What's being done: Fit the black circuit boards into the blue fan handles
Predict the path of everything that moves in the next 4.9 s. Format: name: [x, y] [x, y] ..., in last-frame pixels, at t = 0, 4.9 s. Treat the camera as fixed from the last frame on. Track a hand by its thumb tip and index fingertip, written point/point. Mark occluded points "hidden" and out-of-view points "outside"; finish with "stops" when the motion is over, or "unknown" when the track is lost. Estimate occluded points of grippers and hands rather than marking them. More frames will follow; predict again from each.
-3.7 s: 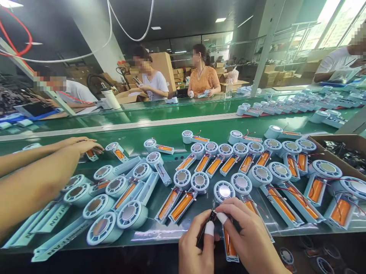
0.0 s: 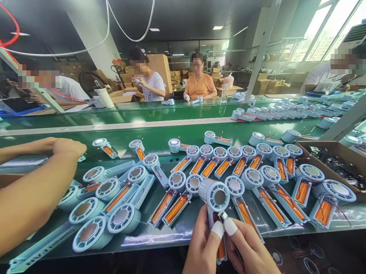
blue fan with open handle: [216, 212] [212, 195]
black circuit board: [228, 231] [210, 205]
left hand: [214, 217]/[211, 202] outside/[4, 220]
right hand: [226, 219]/[231, 250] [194, 222]/[189, 229]

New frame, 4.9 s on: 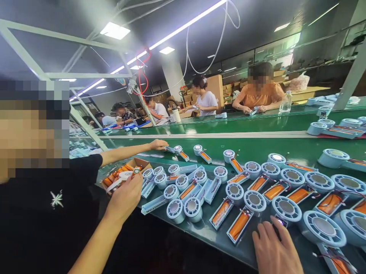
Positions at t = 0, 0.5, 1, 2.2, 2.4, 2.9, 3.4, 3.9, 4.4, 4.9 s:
blue fan with open handle: [283, 217] [278, 216] [274, 220] stops
blue fan with open handle: [331, 247] [331, 247] [333, 246] [334, 263] [334, 261] outside stops
black circuit board: hidden hidden [294, 263] [289, 254] [298, 258] [305, 260] [309, 263] [314, 268] [317, 271] [303, 261]
left hand: [138, 175]/[153, 178] [279, 228]/[268, 208] [304, 267]/[304, 265] [309, 270]/outside [313, 270]/[312, 263] [309, 261]/outside outside/[311, 271] [308, 272]/outside [310, 273]/outside [292, 268]/[300, 243]

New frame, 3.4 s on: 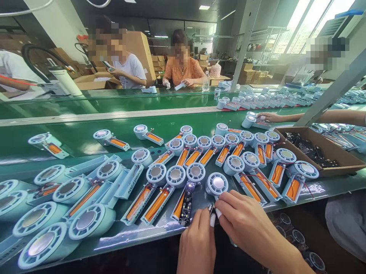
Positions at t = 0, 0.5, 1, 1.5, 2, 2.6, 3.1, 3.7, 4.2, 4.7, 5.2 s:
black circuit board: [210, 211] [212, 214] [213, 215] [206, 212] [203, 213] [207, 221] [203, 218] [206, 214] [209, 216] [201, 221] [207, 220]
left hand: [205, 222]/[212, 213] [208, 220]/[218, 230] [209, 220]/[220, 220] [199, 224]/[205, 199] [199, 227]/[214, 207] [201, 235]/[222, 216] [201, 220]/[201, 209] [201, 228]/[207, 209] [205, 225]/[212, 212] [200, 223]/[198, 201] [200, 231]/[209, 206]
right hand: [223, 206]/[220, 219] [223, 209]/[217, 213] [224, 212]/[218, 210] [240, 229]/[226, 214] [238, 225]/[220, 224] [225, 200]/[213, 201] [217, 209]/[210, 213] [217, 208]/[214, 219] [218, 211]/[210, 216] [237, 205]/[225, 203] [224, 213]/[216, 215]

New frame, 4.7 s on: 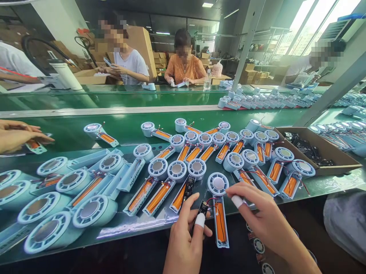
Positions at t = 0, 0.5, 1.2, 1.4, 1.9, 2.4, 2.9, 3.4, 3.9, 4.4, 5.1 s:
blue fan with open handle: [220, 205] [220, 205] [220, 212] [221, 211] [216, 204] [217, 214] [217, 214] [221, 213] [223, 211] [221, 206] [217, 200]
black circuit board: [201, 213] [207, 213] [202, 217] [203, 220] [207, 213] [204, 213] [208, 214] [249, 236] [259, 236] [256, 238] [243, 206]
left hand: [200, 215]/[198, 195] [200, 223]/[208, 200] [200, 221]/[199, 196] [202, 223]/[208, 207] [201, 230]/[209, 211] [197, 229]/[208, 211] [205, 225]/[216, 216] [223, 230]/[211, 207] [224, 207]/[220, 195] [235, 220]/[225, 197] [216, 203]/[209, 193]
right hand: [236, 198]/[225, 196] [224, 206]/[216, 207] [216, 209]/[215, 213] [220, 210]/[215, 219] [217, 206]/[215, 223] [216, 207]/[210, 218] [216, 211]/[209, 215] [235, 208]/[231, 213] [250, 213]/[242, 215] [253, 209]/[239, 208] [249, 206]/[235, 199]

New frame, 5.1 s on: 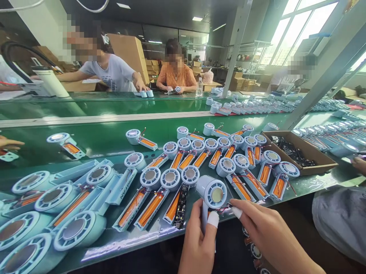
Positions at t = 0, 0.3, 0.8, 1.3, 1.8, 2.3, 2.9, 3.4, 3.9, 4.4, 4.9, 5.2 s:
blue fan with open handle: [212, 207] [210, 206] [209, 203] [212, 207] [212, 205] [213, 208] [215, 211] [209, 212] [209, 211] [211, 198] [218, 195] [218, 194]
black circuit board: [236, 211] [233, 208] [233, 213] [247, 227] [229, 210] [228, 231] [230, 226] [225, 228] [222, 228] [219, 209] [224, 207] [223, 204]
right hand: [241, 211]/[228, 204] [246, 211]/[230, 205] [248, 217]/[229, 210] [232, 233]/[231, 231] [236, 213]/[227, 210] [220, 223]/[235, 255] [223, 223]/[222, 233] [233, 236]/[223, 214] [238, 239]/[227, 220] [228, 228]/[221, 199] [233, 230]/[230, 198] [228, 223]/[228, 196]

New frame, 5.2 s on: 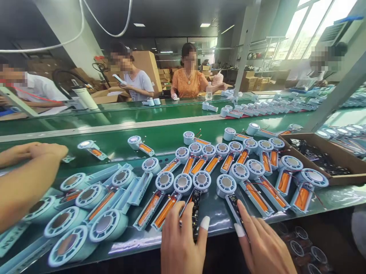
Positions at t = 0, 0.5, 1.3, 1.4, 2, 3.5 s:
black circuit board: [195, 212] [194, 203] [195, 199] [196, 200] [196, 199] [200, 205]
left hand: [200, 220]/[197, 205] [190, 219]/[193, 204] [193, 217]/[195, 200] [194, 216]/[194, 201] [194, 216]/[196, 202] [198, 219]/[201, 203]
right hand: [243, 232]/[242, 203] [241, 222]/[233, 201] [240, 222]/[234, 202] [240, 221]/[234, 203] [242, 220]/[234, 206] [239, 218]/[231, 203]

